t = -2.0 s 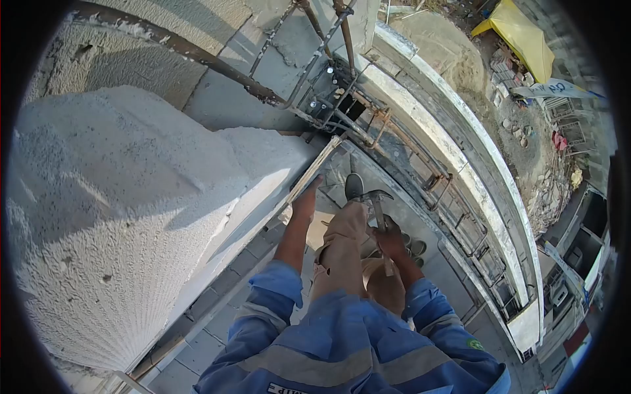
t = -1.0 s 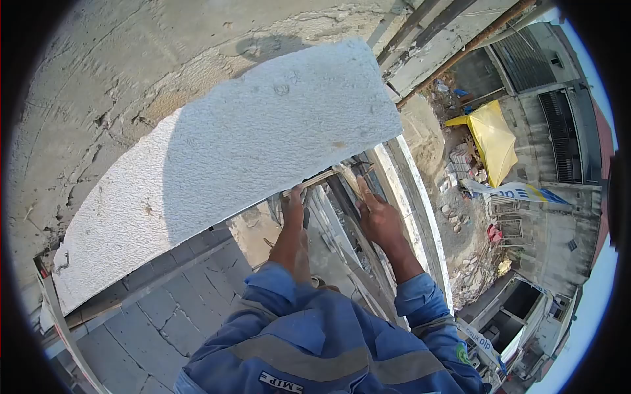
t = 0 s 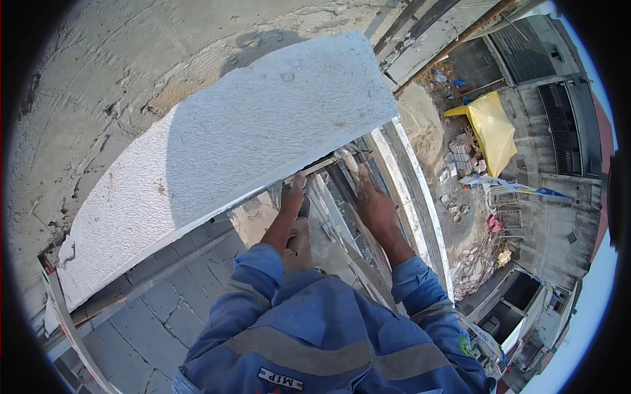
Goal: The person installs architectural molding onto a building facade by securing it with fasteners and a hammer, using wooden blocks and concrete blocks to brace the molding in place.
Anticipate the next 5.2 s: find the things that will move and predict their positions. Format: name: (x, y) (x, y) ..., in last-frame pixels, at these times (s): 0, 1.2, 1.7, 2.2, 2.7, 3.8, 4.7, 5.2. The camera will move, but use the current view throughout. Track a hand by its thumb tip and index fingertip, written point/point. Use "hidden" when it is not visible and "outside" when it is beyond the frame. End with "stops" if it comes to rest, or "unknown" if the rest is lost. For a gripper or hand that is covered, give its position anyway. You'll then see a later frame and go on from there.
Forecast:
claw hammer with wooden handle: (354, 168) (360, 161) (350, 168) (360, 163) (350, 171) (357, 162) (386, 225) (380, 230)
left hand: (302, 171)/(297, 173) (310, 169)/(302, 166) (311, 172)/(303, 167) (312, 171)/(302, 167) (313, 174)/(303, 170) (311, 170)/(301, 169) (331, 184)/(336, 157) (325, 170)/(329, 154)
right hand: (361, 190)/(364, 163) (356, 183)/(366, 156) (355, 192)/(359, 164) (357, 187)/(367, 158) (355, 195)/(361, 167) (355, 187)/(365, 160) (381, 242)/(392, 235) (371, 244)/(382, 239)

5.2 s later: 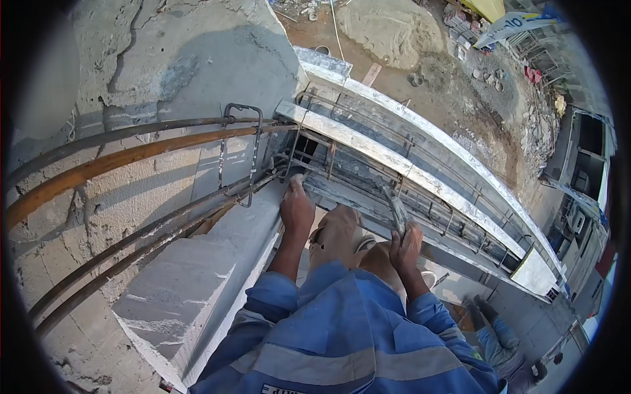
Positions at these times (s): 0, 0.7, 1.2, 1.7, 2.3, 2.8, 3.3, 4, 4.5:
claw hammer with wooden handle: (397, 213) (391, 222) (389, 228) (386, 222) (385, 228) (384, 224) (384, 226) (385, 232) (393, 248)
left hand: (303, 194)/(297, 176) (291, 234)/(279, 241) (291, 216)/(279, 227) (291, 217)/(279, 230) (295, 235)/(286, 245) (294, 214)/(300, 221) (297, 211)/(299, 214) (299, 204)/(299, 202) (330, 170)/(336, 169)
right hand: (394, 233)/(404, 223) (391, 231)/(399, 230) (392, 229)/(399, 231) (393, 223)/(398, 226) (395, 229)/(397, 230) (395, 227)/(396, 228) (392, 228)/(394, 229) (388, 230)/(393, 225) (395, 249)/(402, 247)

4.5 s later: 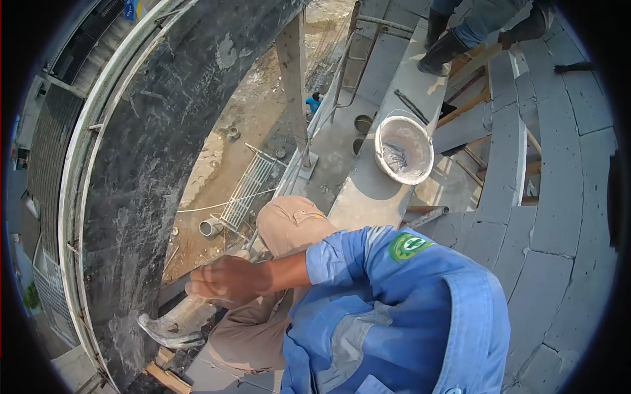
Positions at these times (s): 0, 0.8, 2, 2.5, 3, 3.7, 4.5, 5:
claw hammer with wooden handle: (191, 313) (378, 216) (378, 216) hidden hidden hidden hidden (372, 220)
small metal nail: hidden hidden hidden (305, 189) (159, 372) hidden hidden hidden
left hand: (115, 363)/(103, 363) (102, 287)/(90, 281) (107, 309)/(93, 301) outside outside outside outside outside
right hand: (212, 297)/(198, 289) (400, 155)/(399, 153) (406, 152)/(408, 152) (303, 190)/(299, 188) (161, 377)/(158, 375) outside (189, 323)/(180, 315) (375, 231)/(384, 213)

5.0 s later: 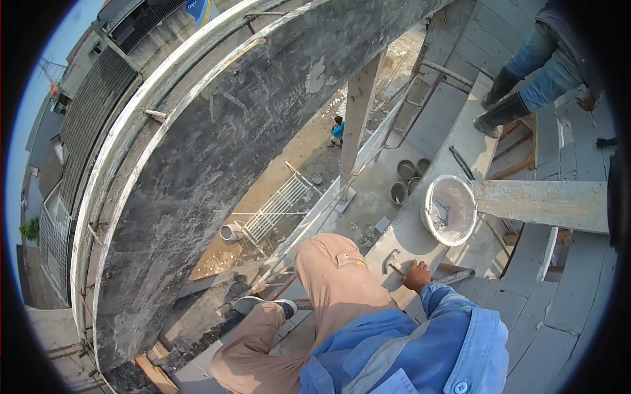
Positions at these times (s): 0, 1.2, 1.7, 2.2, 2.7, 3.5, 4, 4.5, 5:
claw hammer with wooden handle: (404, 273) (161, 367) outside outside outside outside (121, 389) (112, 374) (87, 348)
left hand: (130, 392)/outside outside outside outside outside outside outside outside outside
right hand: (403, 283)/(416, 267) (176, 368)/(170, 353) outside outside outside outside/(133, 392) outside/(137, 386) (128, 382)/(131, 366) (96, 352)/(87, 338)

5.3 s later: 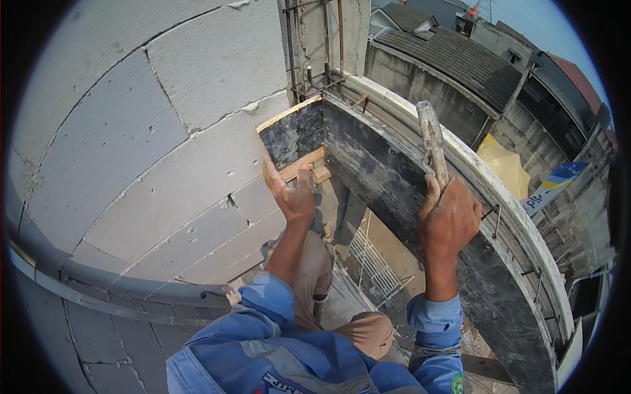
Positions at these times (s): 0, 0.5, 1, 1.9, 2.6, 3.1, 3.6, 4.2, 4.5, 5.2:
claw hammer with wooden handle: (438, 164) (444, 161) (453, 162) (448, 162) (456, 163) (448, 158) (360, 206) (318, 200) (326, 177) (335, 172)
left hand: (302, 169)/(266, 157) (394, 140)/(349, 113) (389, 144)/(351, 107) (301, 145)/(279, 100) (300, 140)/(287, 98) (300, 143)/(291, 103) (294, 138)/(282, 100) (294, 129)/(286, 97) (298, 132)/(294, 97) (292, 138)/(273, 99)
right hand: (429, 180)/(447, 186) (435, 185)/(451, 186) (441, 176)/(457, 179) (432, 173)/(448, 174) (440, 169)/(456, 169) (432, 174)/(445, 169) (356, 220)/(361, 214) (330, 208)/(338, 192) (327, 193)/(334, 187) (336, 187)/(334, 184)

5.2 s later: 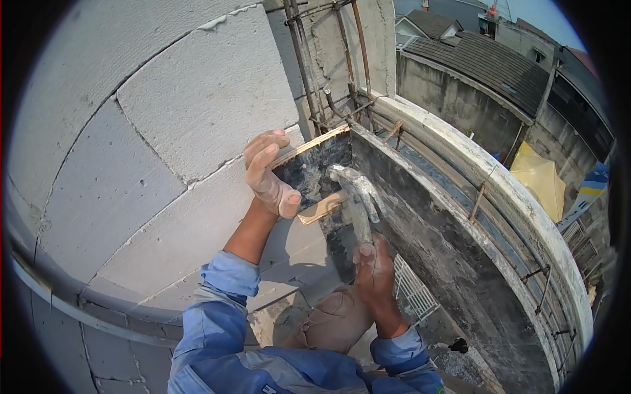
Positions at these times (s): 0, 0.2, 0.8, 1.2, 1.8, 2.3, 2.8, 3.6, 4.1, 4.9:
claw hammer with wooden handle: (362, 225) (445, 310) (391, 232) (429, 279) (357, 208) (384, 258) (359, 239) outside outside outside
left hand: (301, 196)/(272, 146) (299, 202)/(265, 151) (302, 204)/(286, 156) (308, 207)/(283, 155) (307, 224)/(265, 161) (312, 226)/(278, 150) (327, 197)/(298, 137) (394, 145)/(391, 116) (433, 155)/(444, 128) (426, 191)/(453, 173)
right hand: (362, 247)/(361, 237) (410, 312)/(394, 257) (387, 266)/(370, 239) (407, 290)/(372, 262) (354, 236)/(359, 229) (363, 260)/(357, 246) (356, 252)/(359, 249) outside outside outside

